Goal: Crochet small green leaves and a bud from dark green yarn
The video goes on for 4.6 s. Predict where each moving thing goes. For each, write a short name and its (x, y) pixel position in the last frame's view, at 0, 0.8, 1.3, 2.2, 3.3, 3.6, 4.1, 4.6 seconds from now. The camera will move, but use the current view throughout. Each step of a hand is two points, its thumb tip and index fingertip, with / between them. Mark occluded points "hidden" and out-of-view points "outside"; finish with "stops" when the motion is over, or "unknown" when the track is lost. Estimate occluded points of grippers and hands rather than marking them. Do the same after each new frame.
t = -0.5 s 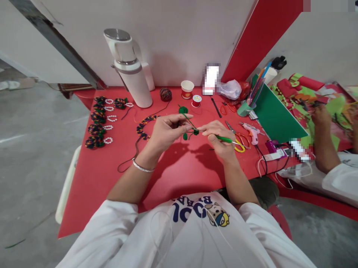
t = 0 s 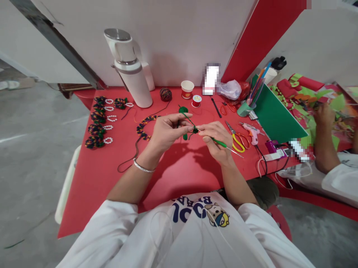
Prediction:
green-handled crochet hook: (218, 142) (211, 148) (215, 150) (218, 140) (224, 138) (224, 139) (224, 136) (221, 137)
small dark green crochet piece: (195, 130) (193, 127) (194, 132) (198, 135) (197, 140) (197, 143) (193, 149) (199, 137)
left hand: (197, 130)/(193, 116) (197, 126)/(192, 114) (194, 134)/(195, 120) (198, 133)/(197, 121) (198, 137)/(201, 118) (199, 142)/(204, 121) (194, 149)/(207, 131) (200, 135)/(200, 116)
right hand: (202, 137)/(198, 136) (196, 139)/(193, 135) (197, 148)/(193, 142) (208, 139)/(202, 137) (216, 139)/(209, 138) (217, 144)/(209, 141) (222, 142)/(212, 143) (214, 136)/(206, 134)

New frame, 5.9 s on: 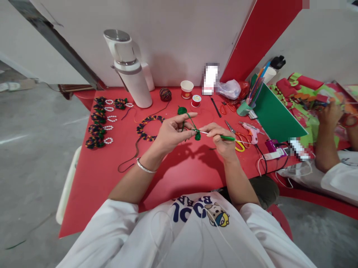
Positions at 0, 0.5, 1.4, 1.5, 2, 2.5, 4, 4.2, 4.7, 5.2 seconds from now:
left hand: (198, 133)/(197, 114) (197, 130)/(198, 114) (197, 128)/(197, 127) (198, 129)/(199, 122) (197, 130)/(200, 114) (198, 130)/(201, 116) (199, 132)/(200, 116) (199, 133)/(201, 116) (197, 132)/(198, 116) (198, 131)/(198, 116)

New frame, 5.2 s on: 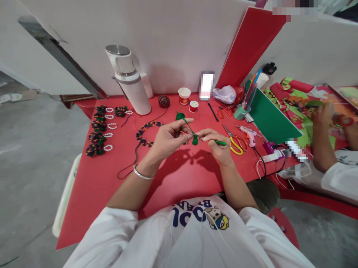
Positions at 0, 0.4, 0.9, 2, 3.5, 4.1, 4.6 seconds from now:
left hand: (195, 136)/(195, 121) (194, 135)/(194, 120) (195, 137)/(195, 121) (192, 136)/(192, 119) (192, 134)/(193, 120) (190, 134)/(194, 123) (190, 134)/(192, 139)

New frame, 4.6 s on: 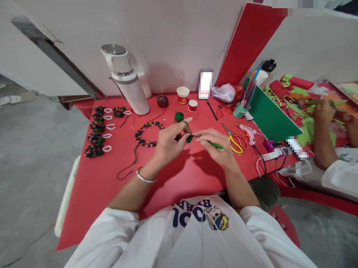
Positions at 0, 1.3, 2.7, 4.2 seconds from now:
green-handled crochet hook: (213, 144) (216, 142) (216, 144) (207, 154)
left hand: (188, 134)/(190, 138) (191, 134)/(190, 116) (192, 131)/(189, 116) (185, 136)/(177, 122)
right hand: (200, 141)/(195, 143) (205, 140)/(199, 142) (205, 141)/(198, 143) (195, 149)/(189, 148)

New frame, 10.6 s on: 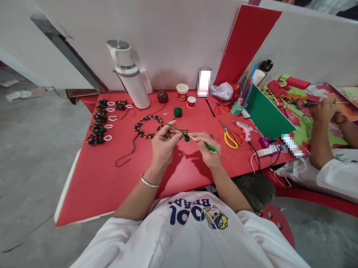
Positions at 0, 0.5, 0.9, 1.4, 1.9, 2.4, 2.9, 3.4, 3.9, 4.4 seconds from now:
green-handled crochet hook: (208, 146) (207, 147) (202, 142) stops
left hand: (184, 133)/(177, 121) (189, 136)/(181, 122) (189, 138)/(183, 125) (186, 136)/(184, 130) (186, 140)/(186, 133) (188, 140)/(185, 124) (189, 139)/(182, 121) (190, 139)/(179, 119) (190, 140)/(179, 119) (187, 140)/(181, 123)
right hand: (198, 142)/(192, 141) (198, 142)/(192, 139) (191, 138)/(189, 136) (190, 139)/(192, 137) (190, 141)/(192, 140) (190, 141)/(192, 140) (191, 141)/(192, 139) (190, 139)/(193, 138) (191, 139)/(192, 139) (193, 141)/(194, 139)

